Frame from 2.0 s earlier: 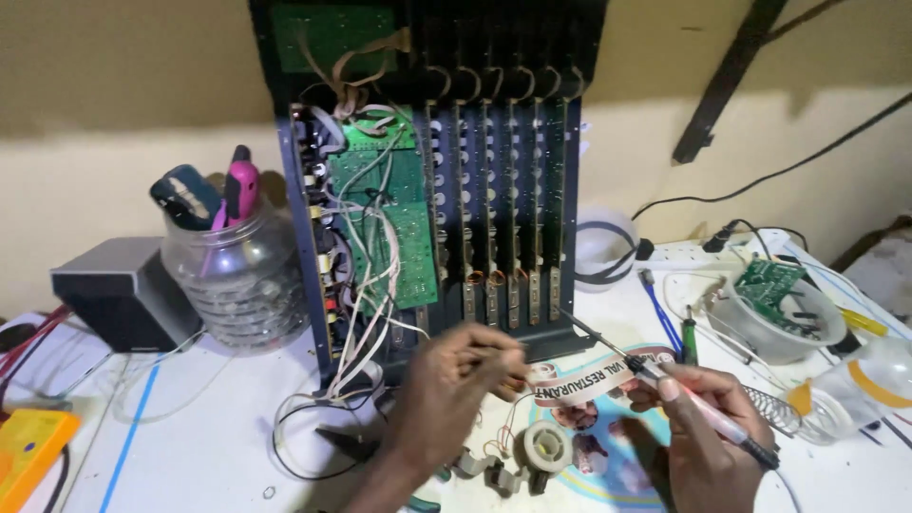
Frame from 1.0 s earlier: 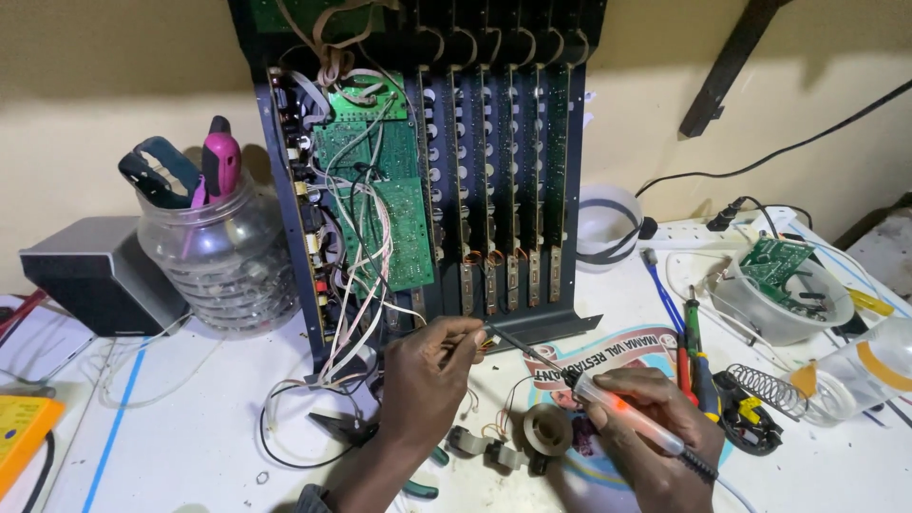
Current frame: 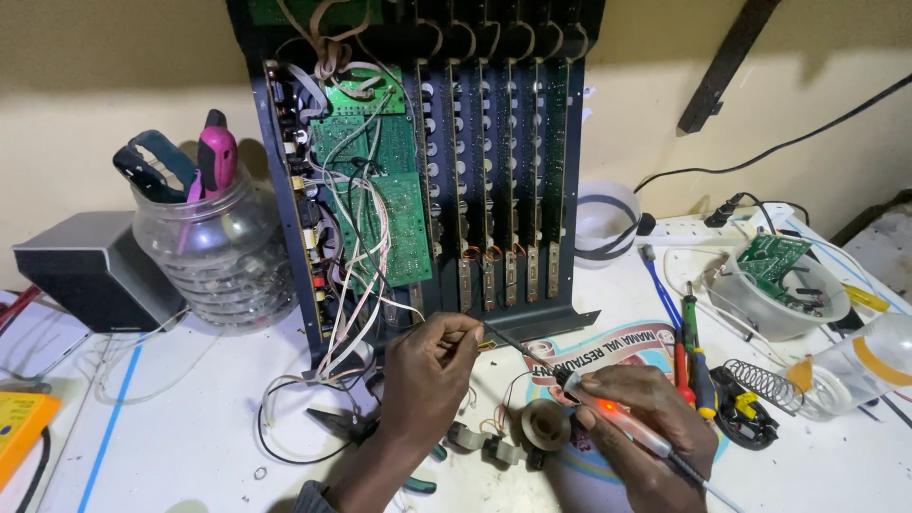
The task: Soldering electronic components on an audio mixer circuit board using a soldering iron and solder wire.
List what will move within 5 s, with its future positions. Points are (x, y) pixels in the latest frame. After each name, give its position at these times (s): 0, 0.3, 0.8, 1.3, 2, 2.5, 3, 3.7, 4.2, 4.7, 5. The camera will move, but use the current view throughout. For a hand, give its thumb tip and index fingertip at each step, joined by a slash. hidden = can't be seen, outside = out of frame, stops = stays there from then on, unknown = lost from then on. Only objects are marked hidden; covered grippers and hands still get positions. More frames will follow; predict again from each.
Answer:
soldering iron with translucent handle: (607, 409) (606, 413) (615, 407) (633, 397) (647, 373) (627, 365) (624, 378) (613, 393) (610, 389) (610, 389) (593, 401)
solder wire spool: (544, 425) (544, 425) (544, 425) (544, 425) (581, 381) (552, 369) (555, 372) (537, 363) (525, 363) (552, 383) (545, 386)
short thin multicolored wires: (483, 342) (482, 344) (482, 345) (481, 353) (497, 380) (517, 408) (511, 402) hidden hidden (511, 401) (521, 411)
left hand: (477, 337)/(481, 336) (476, 338)/(478, 338) (476, 335)/(480, 332) (477, 339)/(476, 343) (497, 351)/(502, 353) (530, 384)/(528, 383) (523, 371)/(522, 372) (507, 351)/(508, 354) (502, 348)/(503, 354) (520, 368)/(522, 367) (530, 389)/(534, 388)
right hand: (582, 412)/(589, 383) (578, 416)/(587, 387) (589, 409)/(597, 382) (616, 382)/(610, 351) (586, 405)/(611, 331) (558, 395)/(589, 322) (570, 376)/(584, 333) (554, 388)/(579, 349) (550, 393)/(570, 353) (556, 388)/(575, 352) (562, 401)/(562, 368)

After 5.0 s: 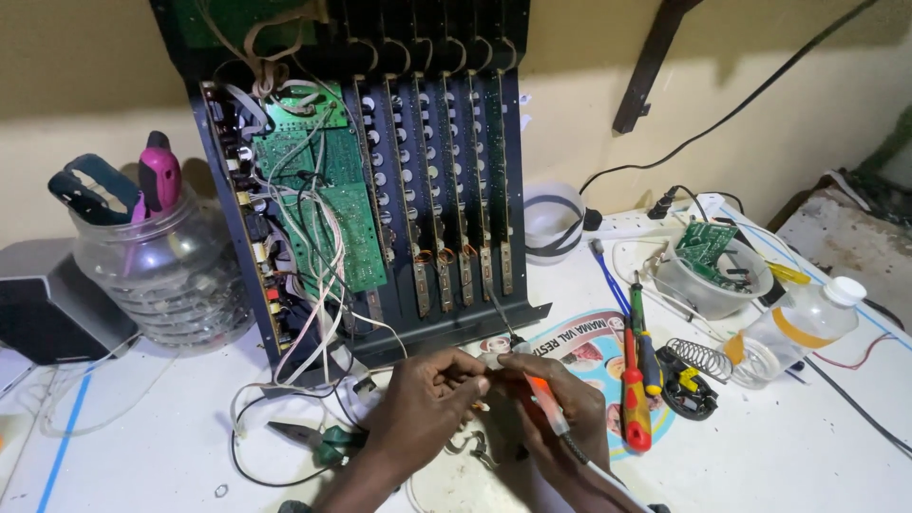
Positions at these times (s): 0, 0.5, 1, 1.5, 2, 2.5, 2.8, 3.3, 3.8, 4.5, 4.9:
soldering iron with translucent handle: (539, 388) (547, 391) (636, 349) (635, 376) (633, 388) stops
right hand: (511, 390)/(509, 358) (517, 383)/(513, 356) (630, 343)/(607, 314) (632, 373)/(614, 365) (627, 399)/(613, 376) stops

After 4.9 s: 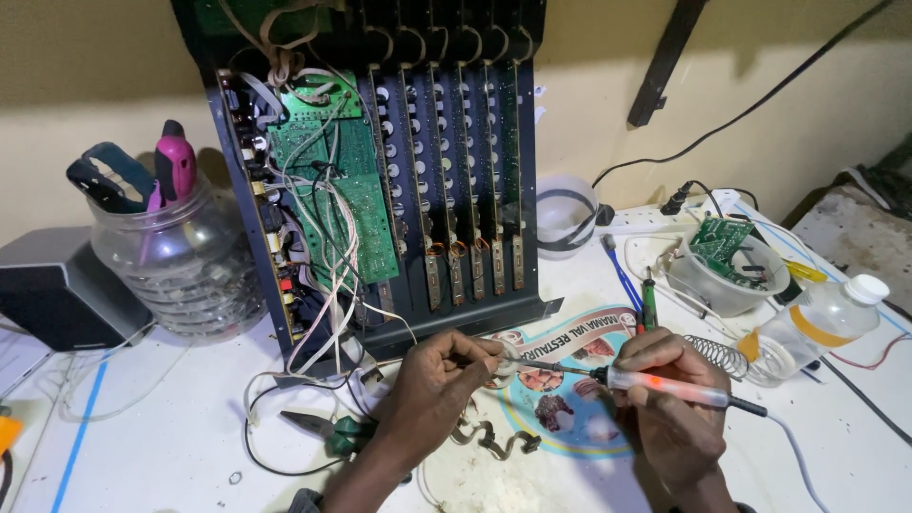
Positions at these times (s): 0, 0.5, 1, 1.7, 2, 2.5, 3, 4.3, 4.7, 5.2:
soldering iron with translucent handle: (648, 382) (660, 355) (632, 333) (597, 367) (598, 361) (643, 329) (611, 358) (625, 359) stops
short thin multicolored wires: hidden hidden (447, 337) (530, 394) (538, 392) (478, 391) (468, 386) (485, 381) stops
left hand: (496, 360)/(490, 366) (485, 353)/(483, 358) (468, 321)/(467, 329) (534, 363)/(524, 364) (538, 379)/(538, 371) (494, 374)/(489, 380) (462, 365)/(464, 371) (479, 382)/(473, 383) stops
right hand: (637, 394)/(624, 371) (653, 346)/(644, 347) (608, 317)/(599, 295) (548, 382)/(555, 333) (557, 369)/(560, 330) (624, 326)/(605, 295) (585, 344)/(570, 320) (616, 348)/(613, 362) (613, 345)/(610, 354) (615, 344)/(608, 354)

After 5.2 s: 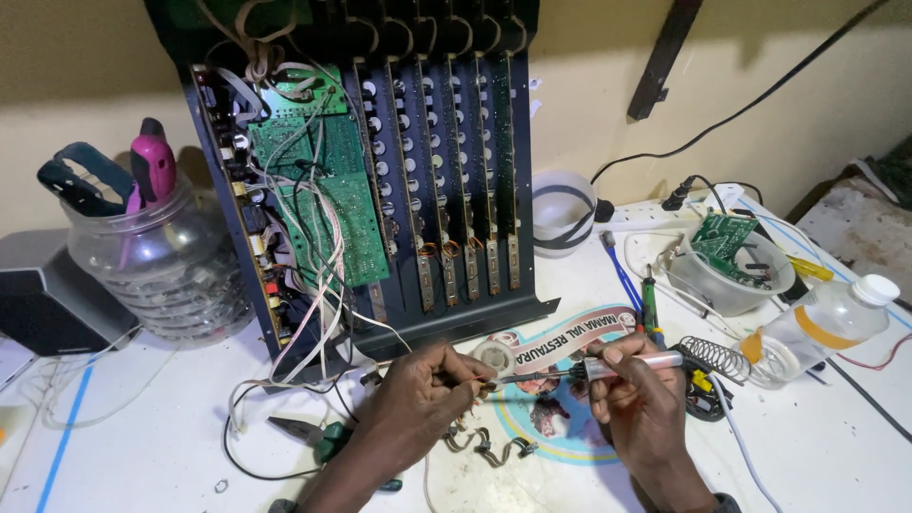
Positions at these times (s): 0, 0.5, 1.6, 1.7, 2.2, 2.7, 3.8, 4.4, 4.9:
soldering iron with translucent handle: (621, 366) (624, 366) (669, 347) (682, 340) (624, 369) (619, 300) (547, 233) (622, 261) (600, 289)
solder wire spool: (493, 358) (493, 358) hidden hidden hidden (481, 343) (467, 329) hidden hidden
left hand: (473, 389)/(470, 391) (473, 390)/(471, 391) (534, 415)/(548, 411) (547, 409)/(556, 402) (567, 369)/(569, 377) (524, 333)/(523, 342) (505, 314)/(503, 318) (498, 269)/(497, 276) (490, 267)/(488, 271)
right hand: (614, 352)/(607, 362) (618, 350)/(608, 357) (671, 331)/(650, 325) (684, 328)/(663, 322) (574, 372)/(582, 336) (587, 282)/(582, 267) (509, 227)/(531, 200) (618, 241)/(603, 213) (602, 281)/(592, 265)

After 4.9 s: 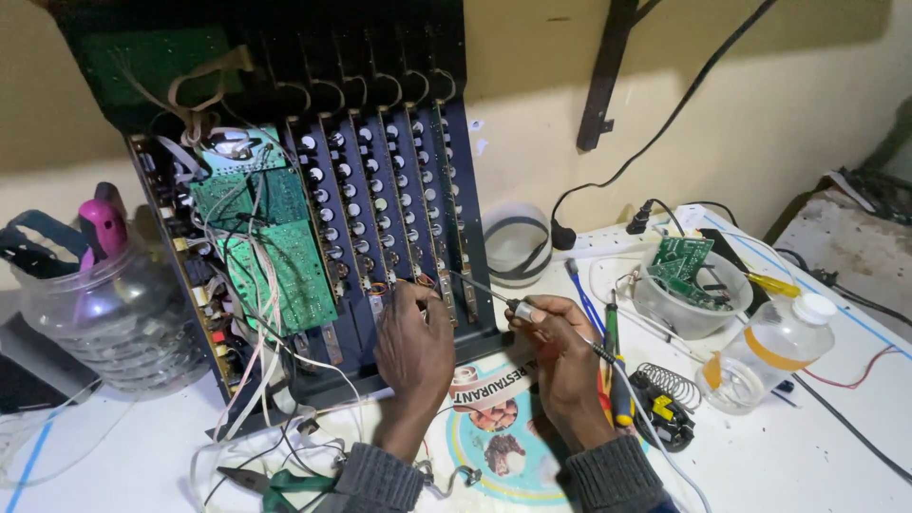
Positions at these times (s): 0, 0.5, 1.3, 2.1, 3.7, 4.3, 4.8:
soldering iron with translucent handle: (542, 319) (534, 316) (531, 315) (530, 315) (539, 316) (555, 331) (521, 321)
left hand: (434, 302)/(435, 307) (438, 293)/(435, 296) (436, 293)/(436, 299) (441, 293)/(435, 298) outside/(458, 488) (377, 427)/(372, 408) (341, 400)/(362, 400)
right hand: (541, 311)/(535, 296) (522, 317)/(522, 299) (514, 316)/(515, 298) (519, 317)/(520, 298) (540, 313)/(537, 302) (569, 327)/(548, 311) (535, 321)/(523, 303)

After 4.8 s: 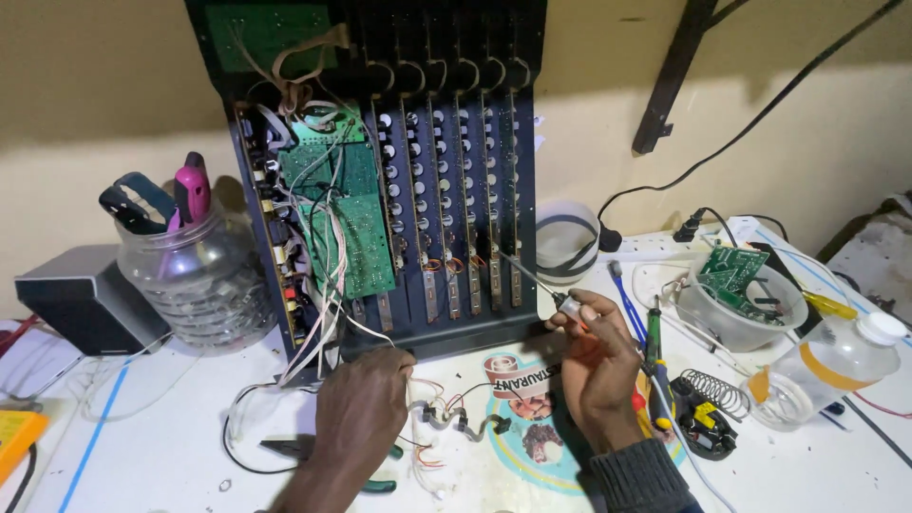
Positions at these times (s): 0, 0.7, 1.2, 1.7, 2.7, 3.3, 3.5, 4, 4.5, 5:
soldering iron with translucent handle: (577, 312) (557, 327) (572, 334) (577, 337) (622, 299) (588, 309) (582, 306) stops
short thin multicolored wires: (425, 462) (437, 464) (495, 339) (502, 350) (490, 276) (505, 267) stops
left hand: (392, 370)/(412, 373) (431, 452)/(418, 431) (474, 340)/(471, 335) (488, 340)/(510, 348) (491, 275)/(490, 273) (498, 268)/(498, 264) stops
right hand: (592, 313)/(580, 294) (568, 328)/(560, 316) (517, 336)/(526, 302) (518, 335)/(531, 301) (660, 287)/(617, 253) (589, 310)/(586, 296) (585, 309)/(579, 293) stops

